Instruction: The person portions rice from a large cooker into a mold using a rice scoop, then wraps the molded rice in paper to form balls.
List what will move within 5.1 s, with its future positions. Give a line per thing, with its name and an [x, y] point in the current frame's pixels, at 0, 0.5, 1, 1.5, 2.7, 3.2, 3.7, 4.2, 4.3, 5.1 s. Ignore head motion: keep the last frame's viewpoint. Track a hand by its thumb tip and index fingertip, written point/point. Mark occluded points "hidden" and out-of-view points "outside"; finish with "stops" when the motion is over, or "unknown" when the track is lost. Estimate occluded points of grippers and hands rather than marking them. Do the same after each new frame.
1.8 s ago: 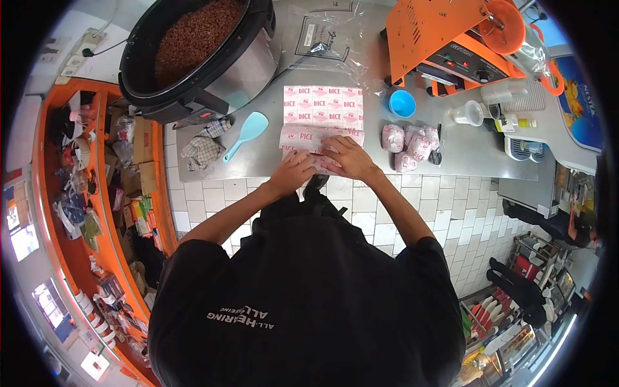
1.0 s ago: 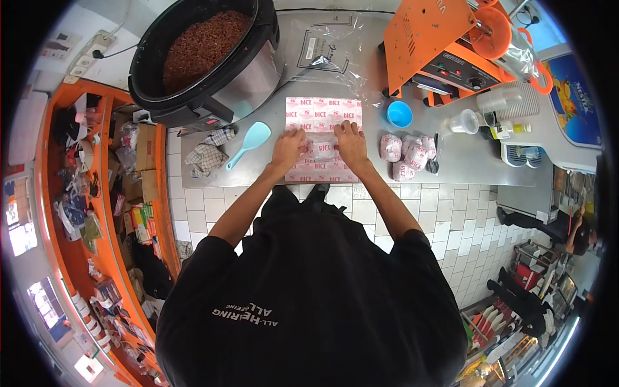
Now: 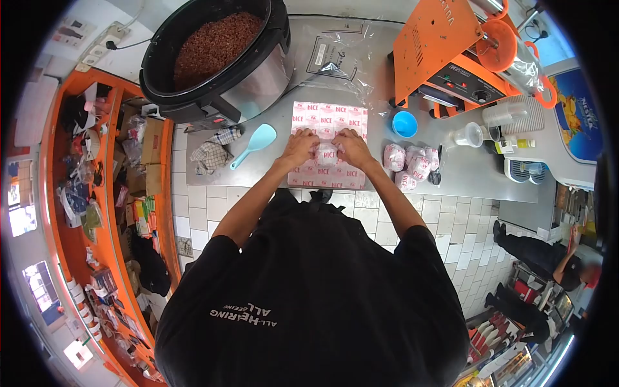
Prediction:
rice ball in pink printed paper: [327, 154] [334, 161] [375, 176] [381, 171] [378, 167] [378, 167] [378, 167] hidden hidden hidden
rice cooker lid: hidden outside outside outside outside [216, 37] hidden hidden hidden hidden
left hand: [310, 150]/[312, 140] [333, 160]/[328, 146] [385, 197]/[394, 161] [372, 153]/[371, 153] unknown
right hand: [339, 150]/[338, 141] [347, 166]/[349, 155] [389, 157]/[372, 145] [376, 170]/[384, 166] [315, 184]/[315, 183] [358, 234]/[356, 232] [439, 247]/[436, 246] [458, 295]/[456, 294] [464, 299]/[462, 298] [522, 284]/[520, 283]

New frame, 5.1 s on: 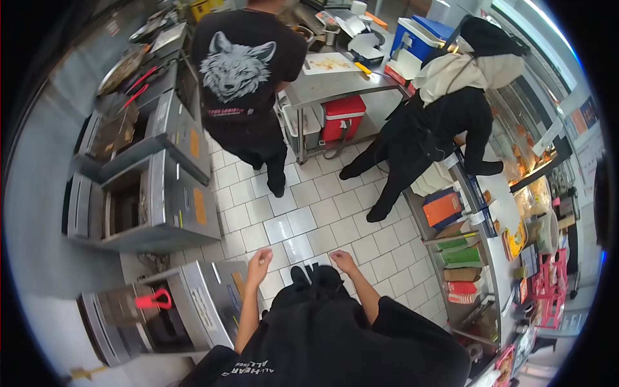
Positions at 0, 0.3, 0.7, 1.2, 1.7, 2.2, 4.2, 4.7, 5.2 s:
left hand: [271, 256]/[270, 253] [269, 155]/[269, 152] [292, 124]/[290, 114] [302, 124]/[293, 112] [292, 156]/[291, 155] [312, 224]/[312, 227] unknown
right hand: [331, 257]/[332, 258] [337, 239]/[338, 241] [337, 165]/[336, 168] [332, 173]/[331, 178] [336, 145]/[333, 147] [328, 118]/[332, 105] unknown

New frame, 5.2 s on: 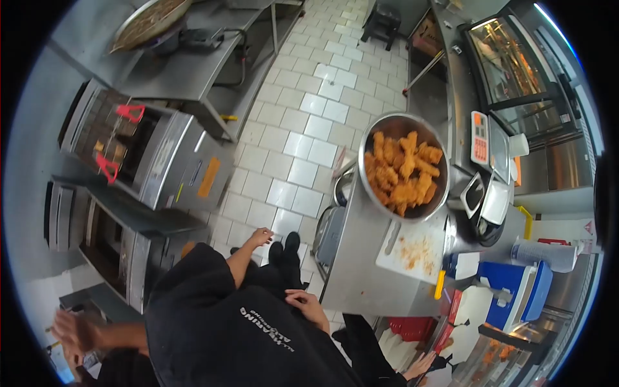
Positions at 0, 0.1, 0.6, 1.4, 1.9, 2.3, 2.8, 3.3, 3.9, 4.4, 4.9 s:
left hand: [273, 232]/[271, 235] [273, 217]/[270, 221] [280, 128]/[275, 133] [317, 19]/[315, 24] outside outside outside outside outside outside outside
right hand: [290, 298]/[287, 297] [284, 275]/[283, 276] [310, 145]/[312, 153] [364, 5]/[364, 8] outside/[360, 4] outside outside outside outside stops

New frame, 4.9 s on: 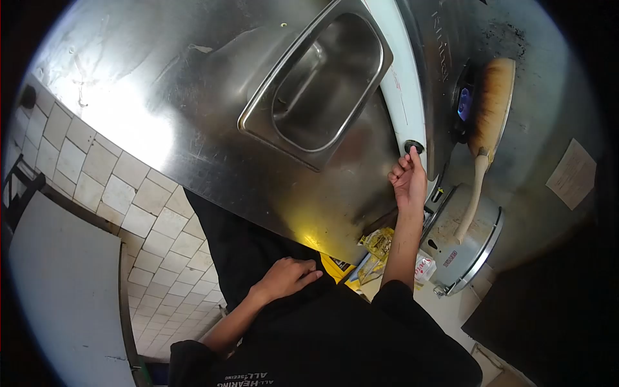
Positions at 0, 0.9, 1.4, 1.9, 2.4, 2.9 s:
left hand: [320, 275]/[308, 276] [315, 265]/[303, 266] [334, 273]/[318, 272] [491, 215]/[465, 211] [478, 223]/[447, 224] [234, 278]/[220, 262]
right hand: [416, 149]/[410, 160] [408, 147]/[404, 160] [371, 220]/[365, 220] [335, 247]/[330, 242] [362, 260]/[350, 260] [271, 278]/[269, 266]

